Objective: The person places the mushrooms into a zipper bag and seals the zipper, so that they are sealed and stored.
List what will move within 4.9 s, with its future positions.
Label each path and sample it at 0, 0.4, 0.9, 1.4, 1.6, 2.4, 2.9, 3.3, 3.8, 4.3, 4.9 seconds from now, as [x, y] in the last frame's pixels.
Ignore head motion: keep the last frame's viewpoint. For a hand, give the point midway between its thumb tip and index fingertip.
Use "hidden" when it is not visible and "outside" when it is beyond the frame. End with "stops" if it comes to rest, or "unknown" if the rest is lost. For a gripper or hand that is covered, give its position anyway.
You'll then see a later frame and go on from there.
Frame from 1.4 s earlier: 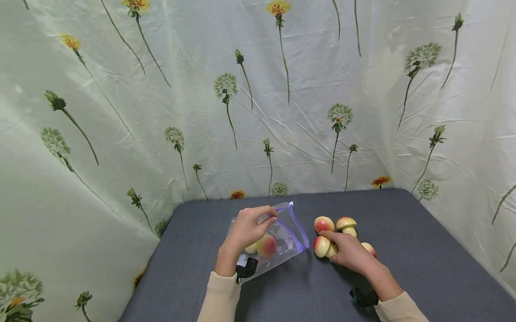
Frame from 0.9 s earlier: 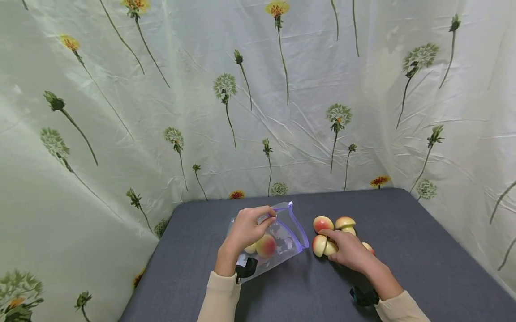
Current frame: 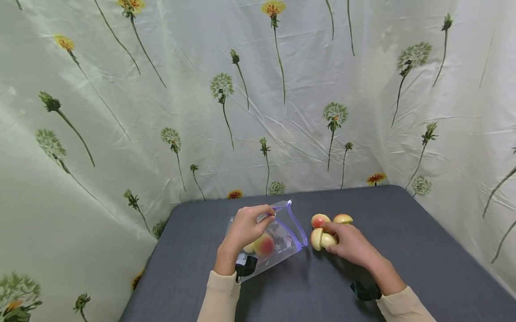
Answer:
cream toy mushroom with red-tinted cap: [322, 240] [323, 236] [323, 232] [320, 227] [317, 224] [309, 223] [303, 225] [300, 225] [297, 225] [294, 227] [292, 233]
right hand: [324, 243] [323, 236] [323, 232] [320, 227] [318, 224] [308, 223] [302, 224] [299, 225] [295, 225] [293, 230] [292, 233]

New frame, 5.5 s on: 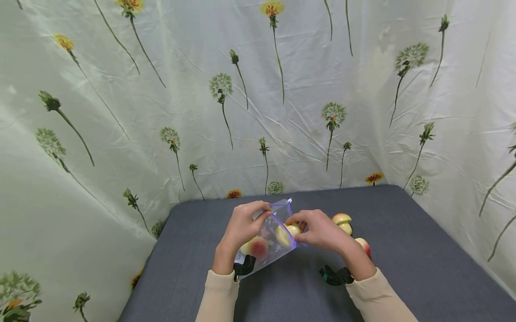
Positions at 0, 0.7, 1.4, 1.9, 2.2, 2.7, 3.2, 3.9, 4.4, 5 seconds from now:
cream toy mushroom with red-tinted cap: [288, 234] [273, 240] stops
cream toy mushroom with red-tinted cap: hidden hidden [320, 223] [320, 223] [320, 223] [322, 223] [318, 224] [317, 229] stops
right hand: [287, 234] [294, 227] [310, 221] [316, 218] [316, 218] [317, 219] [315, 225] [318, 228] [316, 233] [312, 231]

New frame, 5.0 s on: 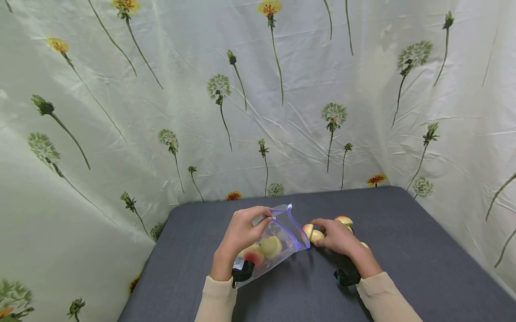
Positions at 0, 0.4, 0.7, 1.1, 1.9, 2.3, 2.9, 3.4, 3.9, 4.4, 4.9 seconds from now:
cream toy mushroom with red-tinted cap: [313, 234] [314, 231] [315, 229] [315, 226] [316, 221] [313, 222] [305, 226] [300, 227] [297, 227] [294, 227] [293, 227]
right hand: [312, 235] [313, 231] [313, 230] [315, 226] [315, 222] [312, 222] [305, 226] [299, 228] [296, 228] [292, 228] [290, 229]

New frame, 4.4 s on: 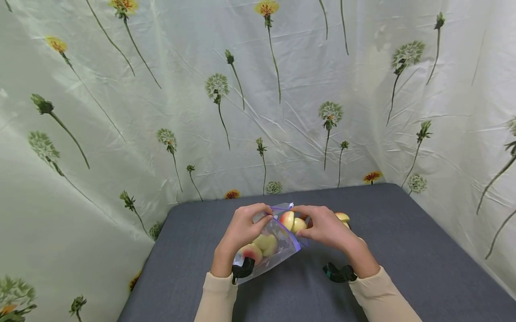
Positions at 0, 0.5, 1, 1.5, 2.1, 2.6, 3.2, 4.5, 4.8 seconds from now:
cream toy mushroom with red-tinted cap: [293, 223] [291, 223] [288, 224] [285, 224] [281, 222] [274, 238] stops
left hand: [271, 219] [270, 218] [269, 217] [266, 215] [262, 214] [259, 212] [258, 211] [261, 214] [260, 216]
right hand: [290, 224] [289, 225] [287, 223] [285, 223] [281, 222] [278, 220] [293, 215] [327, 217] [329, 218]

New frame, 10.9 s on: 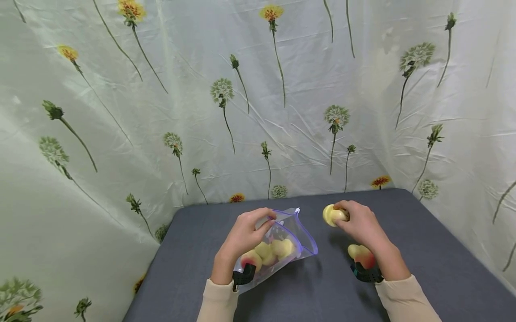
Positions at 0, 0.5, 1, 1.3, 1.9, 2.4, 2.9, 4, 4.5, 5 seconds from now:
cream toy mushroom with red-tinted cap: [282, 248] [282, 248] [282, 248] [282, 247] [283, 248] [283, 249] [283, 251] [274, 257] [266, 259] [265, 260]
cream toy mushroom with red-tinted cap: [334, 216] [325, 215] [319, 220] [316, 222] [308, 230] [305, 238] [302, 242] [289, 248] [283, 252] [281, 257]
left hand: [274, 223] [274, 224] [274, 224] [275, 224] [277, 225] [279, 226] [282, 228] [287, 231] stops
right hand: [334, 216] [324, 217] [319, 222] [315, 224] [307, 232] [302, 240] [300, 243] [291, 250] [284, 254] [280, 256]

